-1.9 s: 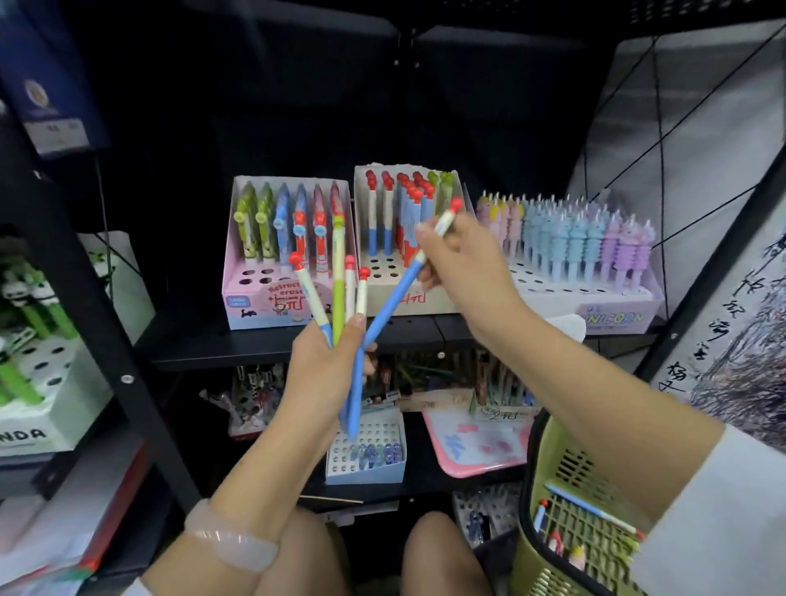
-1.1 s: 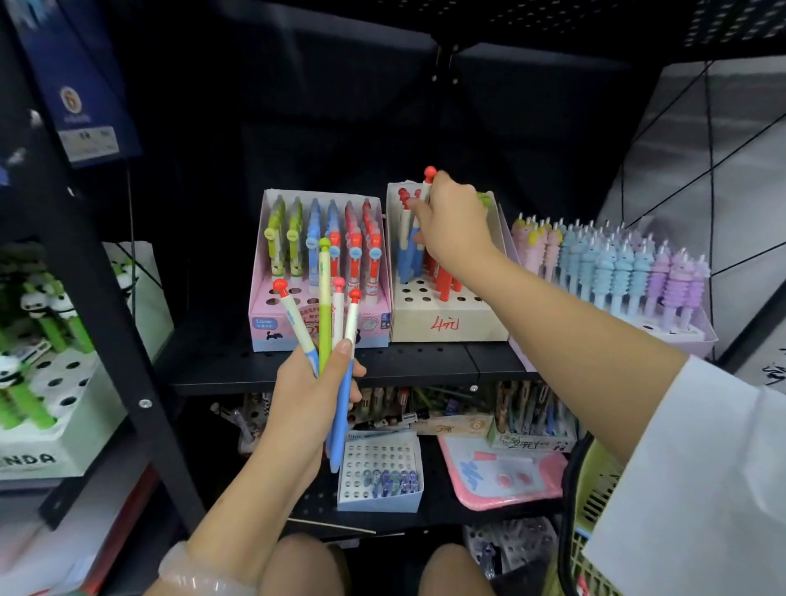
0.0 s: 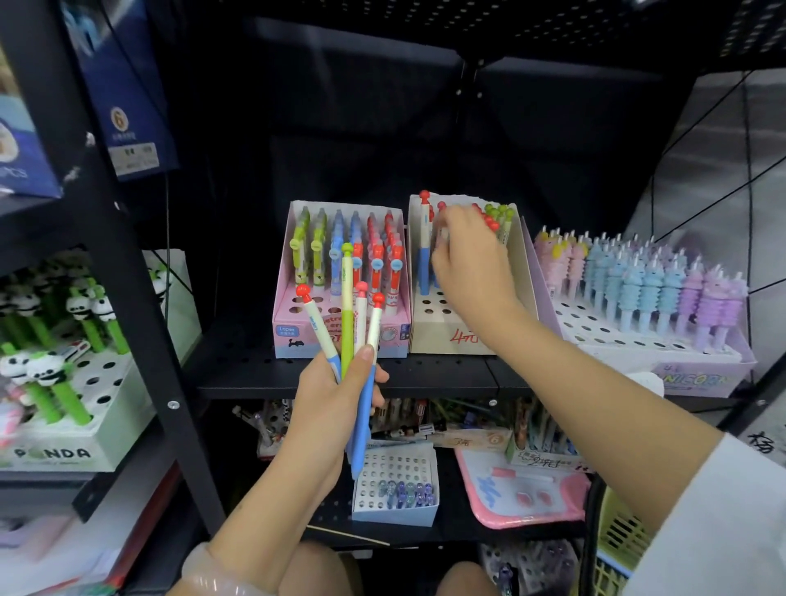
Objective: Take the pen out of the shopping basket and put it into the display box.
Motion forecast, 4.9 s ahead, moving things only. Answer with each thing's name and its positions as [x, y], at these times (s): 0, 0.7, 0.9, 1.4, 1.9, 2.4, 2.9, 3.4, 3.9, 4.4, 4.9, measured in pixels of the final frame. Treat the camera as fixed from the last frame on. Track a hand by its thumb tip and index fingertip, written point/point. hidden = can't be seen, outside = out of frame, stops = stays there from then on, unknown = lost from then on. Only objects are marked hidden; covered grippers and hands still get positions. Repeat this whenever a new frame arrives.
blue and white pen with red top: [367, 381] [382, 365] [412, 300] [461, 237] [451, 248] hidden hidden hidden hidden hidden hidden
blue and white pen with pink top: [361, 326] [372, 305] [374, 326] [379, 327] [380, 331] [410, 339] [476, 227] [438, 254] [433, 258] stops
green ball-top pen: [348, 313] [357, 295] [355, 307] [359, 309] [360, 312] [392, 302] [369, 317] [356, 319] [379, 317] [523, 248] [499, 246]
blue and white pen with red top: [328, 348] [338, 328] [343, 337] [346, 338] [346, 341] [374, 335] [367, 357] [354, 359] [369, 362] [397, 345] [403, 344]
left hand: [369, 342]/[378, 366] [379, 320]/[390, 340] [380, 326]/[398, 344] [381, 329]/[395, 345] [383, 332]/[396, 345] [416, 327]/[426, 345] [392, 336]/[409, 349] [378, 339]/[397, 350] [394, 343]/[414, 353] [414, 329]/[422, 346] [414, 332]/[433, 332]
right hand: [449, 232]/[438, 214] [378, 291]/[379, 311] [428, 241]/[421, 253] [471, 191]/[476, 192] [458, 199]/[461, 193] [430, 260]/[423, 252] [491, 183]/[496, 200] [447, 233]/[450, 236] [407, 272]/[398, 283] [538, 212]/[541, 220] [507, 231]/[510, 231]

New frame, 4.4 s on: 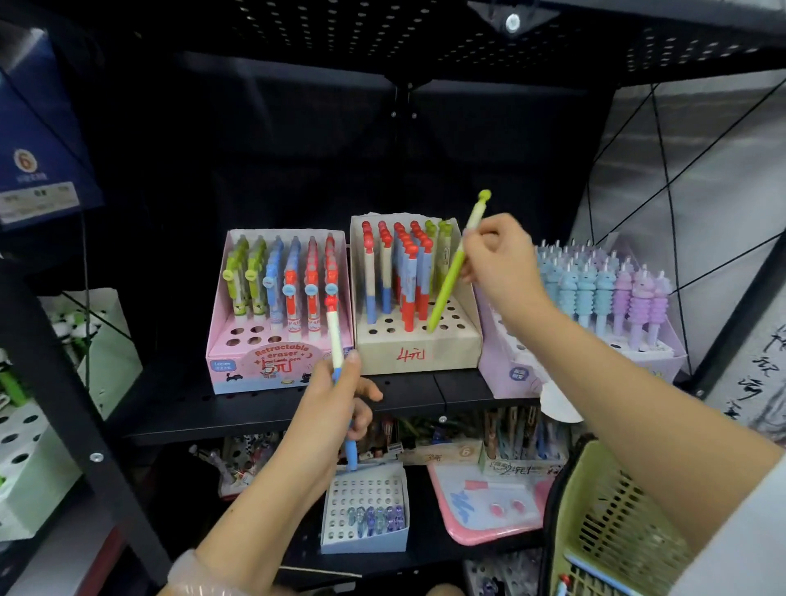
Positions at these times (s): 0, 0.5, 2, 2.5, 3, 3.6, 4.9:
blue and white pen with red top: [339, 369] [345, 368] [388, 277] stops
pink and pale blue eraser pen: hidden hidden hidden hidden outside outside [669, 536]
red and light blue pen: hidden hidden hidden hidden outside outside [664, 461]
pink unicorn pen: hidden hidden hidden hidden outside outside [629, 464]
left hand: [353, 352]/[363, 368] [355, 355]/[374, 353] [333, 374]/[343, 354] [341, 379]/[355, 361] [478, 436]/[503, 437] [622, 542]/[651, 554] [625, 504]/[633, 518]
right hand: [466, 227]/[469, 234] [446, 245]/[450, 245] [383, 255]/[397, 270] [407, 261]/[390, 213] [503, 405]/[482, 403] outside [605, 452]/[590, 456]

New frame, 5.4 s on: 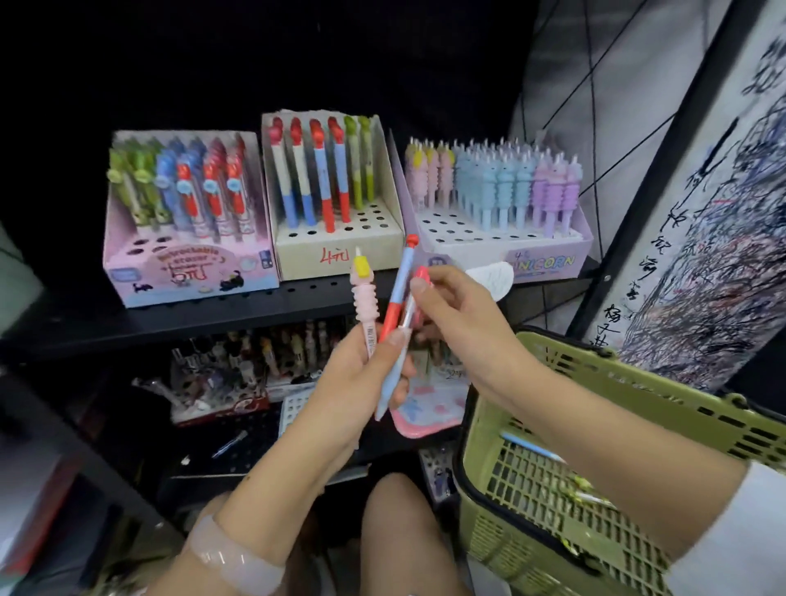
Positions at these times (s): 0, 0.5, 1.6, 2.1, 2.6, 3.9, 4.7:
pink and pale blue eraser pen: [403, 344] [309, 249] [165, 202] stops
red and light blue pen: [398, 292] [241, 273] [88, 292] [184, 265] [363, 162] [344, 180] [344, 180]
pink unicorn pen: [365, 301] [213, 267] [27, 283] [137, 266] [256, 268] [455, 113] [445, 163]
left hand: [404, 330]/[409, 341] [258, 291]/[272, 300] [90, 302]/[127, 303] [183, 286]/[216, 295] [241, 292]/[266, 296] [381, 248]/[391, 226] [368, 257]/[381, 237]
right hand: [408, 279]/[399, 282] [326, 183]/[327, 195] [140, 181]/[173, 169] [165, 230]/[186, 252] [360, 140]/[366, 151] [478, 70]/[479, 85] [446, 130]/[456, 125]

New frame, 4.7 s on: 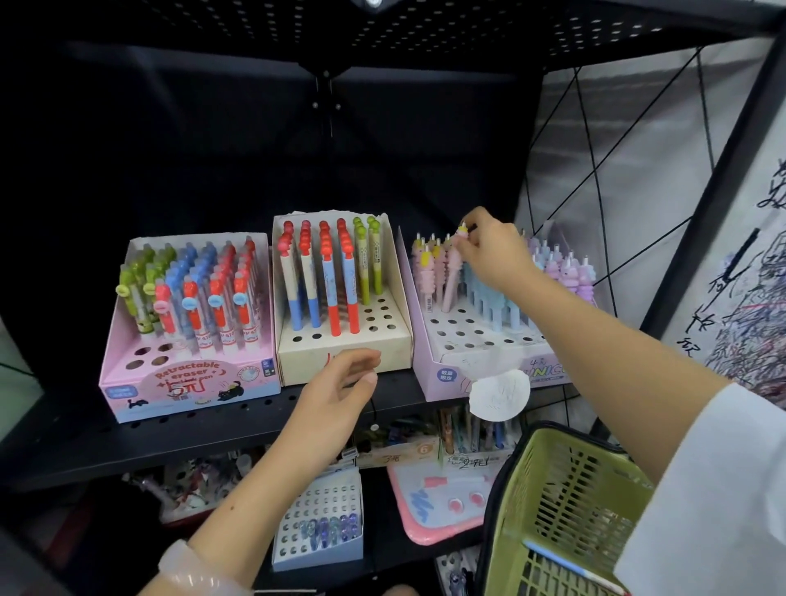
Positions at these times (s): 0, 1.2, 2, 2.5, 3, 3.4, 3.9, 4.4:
green ball-top pen: hidden hidden hidden hidden outside [642, 518] [568, 591] [371, 539]
green ball-top pen: hidden hidden hidden hidden [628, 538] [554, 468] [475, 455] [355, 413]
green ball-top pen: hidden hidden hidden hidden hidden hidden outside [383, 567]
blue and white pen with pink top: hidden hidden outside outside outside outside outside [449, 572]
green and white eraser pen: hidden hidden outside outside [610, 525] [541, 479] [454, 464] [337, 423]
left hand: [374, 371]/[388, 352] outside outside outside [600, 567]/[582, 568] [600, 490]/[590, 474] [506, 463]/[517, 450] [374, 423]/[390, 432]
right hand: [454, 232]/[464, 225] outside outside outside [617, 595]/[595, 543] [554, 564]/[553, 455] [497, 540]/[495, 432] [388, 376]/[377, 394]

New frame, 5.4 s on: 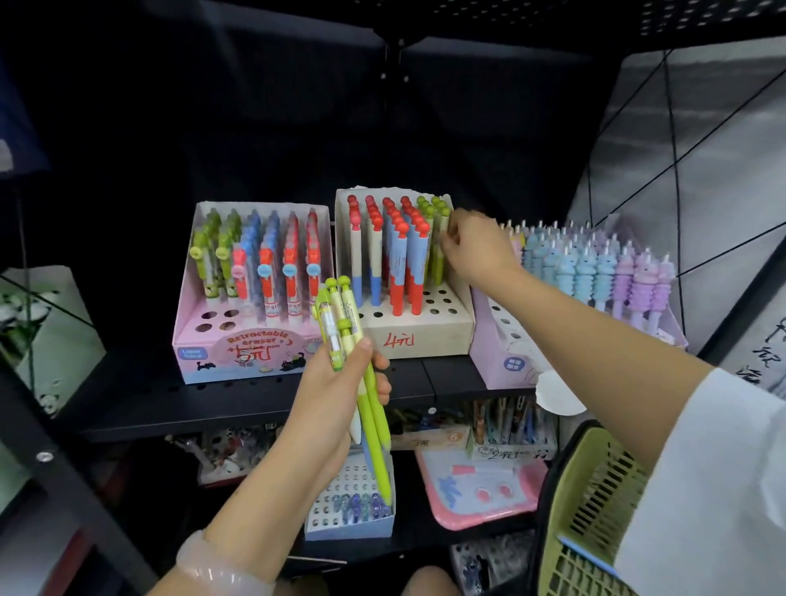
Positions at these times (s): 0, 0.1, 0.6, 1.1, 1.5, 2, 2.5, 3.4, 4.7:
green ball-top pen: [356, 326] [354, 329] [399, 337] [455, 229] [437, 241] [445, 244] [445, 244] [445, 244] hidden
green ball-top pen: [338, 307] [332, 309] [373, 342] [349, 338] [334, 338] [388, 376] [491, 226] [452, 247] [452, 247]
green ball-top pen: [368, 424] [364, 428] [387, 436] [367, 431] [360, 433] [380, 443] [380, 443] [375, 420] [447, 250]
blue and white pen with pink top: [367, 457] [361, 462] [388, 475] [364, 465] [364, 443] [365, 417] [365, 392] [354, 393] [358, 412]
green and white eraser pen: [333, 338] [328, 338] [350, 345] [330, 342] [325, 344] [343, 343] [348, 355] [332, 352] [333, 368]
left hand: [367, 335]/[375, 343] [364, 338]/[372, 346] [384, 341]/[398, 347] [362, 343]/[372, 352] [355, 342]/[356, 347] [376, 341]/[397, 357] [376, 352]/[393, 360] [365, 348]/[385, 349] [362, 363]/[371, 371]
right hand: [443, 226]/[452, 231] [448, 226]/[455, 227] [398, 286]/[392, 302] [463, 205]/[468, 217] [438, 224]/[443, 233] [381, 310]/[382, 334] [489, 198]/[494, 214] [404, 288]/[398, 300] [430, 247]/[437, 253]

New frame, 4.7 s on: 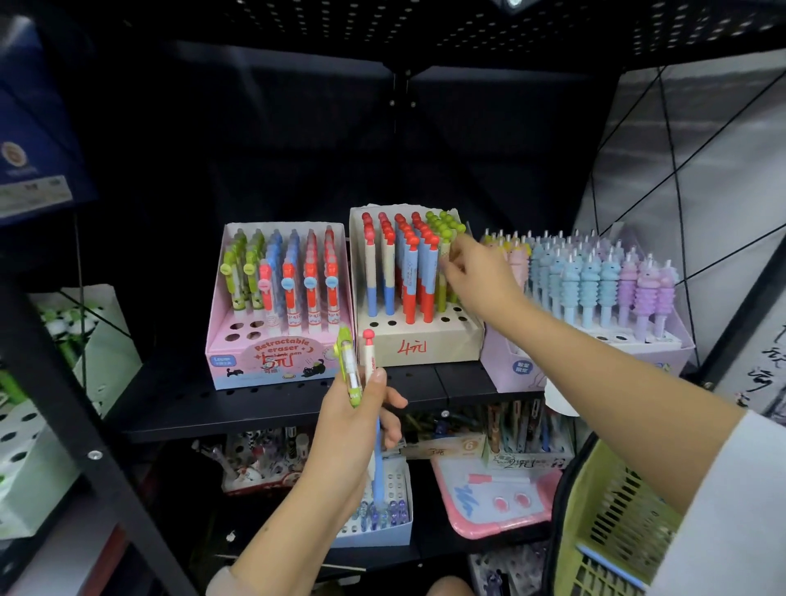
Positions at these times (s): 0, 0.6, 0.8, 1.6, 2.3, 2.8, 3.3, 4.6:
blue and white pen with pink top: [375, 412] [382, 415] [406, 338] [382, 274] [381, 264] [381, 264] [381, 264] hidden
green and white eraser pen: [351, 372] [356, 367] [347, 374] [321, 383] [261, 315] [227, 287] [223, 283] hidden
left hand: [378, 366]/[386, 374] [383, 358]/[403, 374] [373, 366]/[388, 375] [313, 373]/[331, 379] [248, 360]/[263, 349] [182, 366]/[191, 344] [205, 380]/[217, 363] outside/[621, 590]
right hand: [439, 258]/[446, 264] [378, 350]/[374, 365] [416, 283]/[411, 292] [373, 248]/[381, 257] [260, 267]/[261, 258] [217, 253]/[232, 247] [228, 258]/[229, 236] outside

